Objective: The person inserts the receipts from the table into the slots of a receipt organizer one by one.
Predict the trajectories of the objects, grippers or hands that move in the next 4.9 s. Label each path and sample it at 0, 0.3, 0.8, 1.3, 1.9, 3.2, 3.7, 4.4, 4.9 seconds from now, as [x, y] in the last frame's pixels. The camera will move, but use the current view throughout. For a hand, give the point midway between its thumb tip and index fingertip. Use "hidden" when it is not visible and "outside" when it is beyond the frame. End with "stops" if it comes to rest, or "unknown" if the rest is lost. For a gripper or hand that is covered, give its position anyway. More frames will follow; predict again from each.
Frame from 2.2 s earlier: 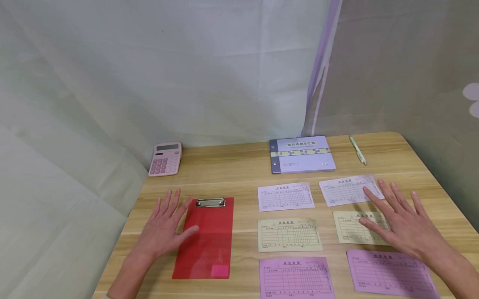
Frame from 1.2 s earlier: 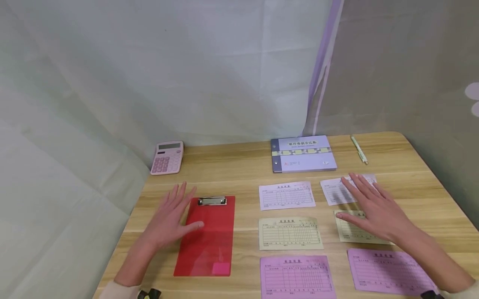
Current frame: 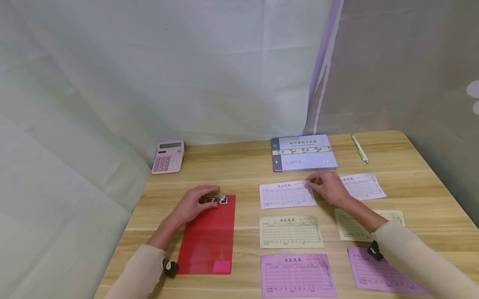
white paper receipt: [287, 194] [287, 194] [282, 186] [259, 187] [228, 220] [213, 221] [211, 215] stops
right hand: [299, 183] [298, 181] [293, 173] [272, 172] [237, 199] [224, 203] stops

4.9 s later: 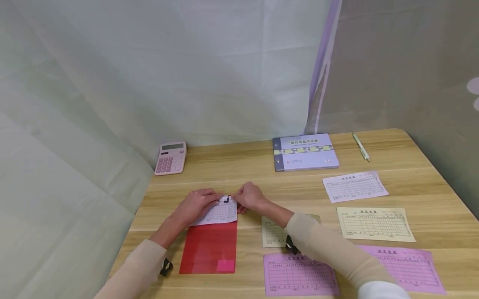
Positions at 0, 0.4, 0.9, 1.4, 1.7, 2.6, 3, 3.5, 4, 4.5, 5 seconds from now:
yellow paper receipt: [275, 235] [275, 235] [275, 235] [275, 235] [275, 235] [275, 235] [275, 235] [275, 235] [275, 235] [275, 235] [293, 231]
right hand: [225, 201] [225, 201] [225, 201] [224, 202] [225, 202] [224, 202] [224, 202] [224, 203] [255, 179] [291, 196] [300, 220]

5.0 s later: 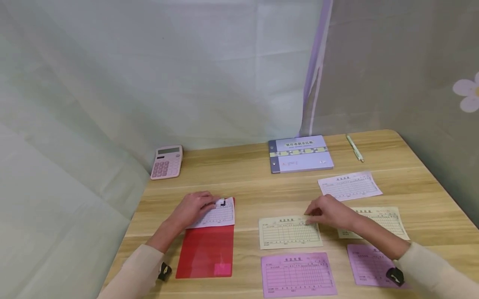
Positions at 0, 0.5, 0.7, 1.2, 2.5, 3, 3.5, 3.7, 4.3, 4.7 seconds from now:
yellow paper receipt: [290, 232] [291, 227] [291, 226] [267, 215] [212, 224] [211, 223] [210, 221] stops
right hand: [297, 221] [296, 211] [297, 210] [275, 200] [219, 206] stops

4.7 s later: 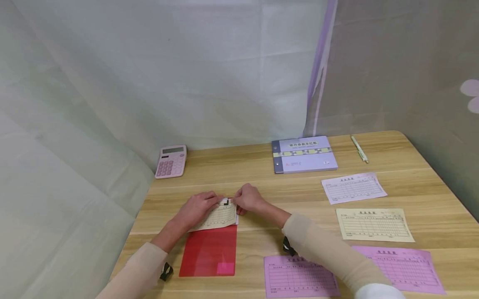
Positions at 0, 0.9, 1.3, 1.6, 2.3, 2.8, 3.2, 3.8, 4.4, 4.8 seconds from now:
right hand: [224, 204] [225, 203] [225, 203] [227, 197] [224, 205] [224, 205] [232, 202] [262, 191] [301, 230] [309, 257]

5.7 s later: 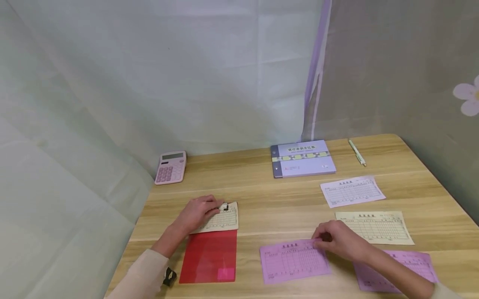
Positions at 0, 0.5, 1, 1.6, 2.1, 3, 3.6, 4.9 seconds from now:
purple paper receipt: [295, 261] [297, 256] [289, 247] [254, 228] [227, 229] [217, 228] [215, 223] [216, 219]
right hand: [304, 246] [304, 239] [298, 230] [264, 214] [237, 214] [225, 211] stops

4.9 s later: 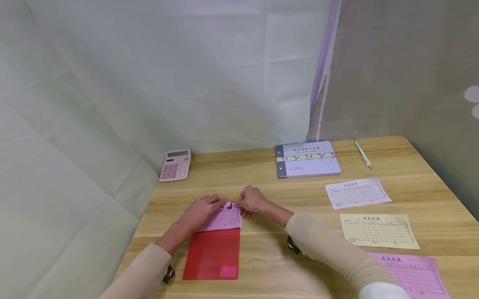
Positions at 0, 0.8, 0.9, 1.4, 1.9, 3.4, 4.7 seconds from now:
right hand: [228, 207] [227, 211] [228, 211] [227, 211] [239, 200] [370, 175] [373, 176]

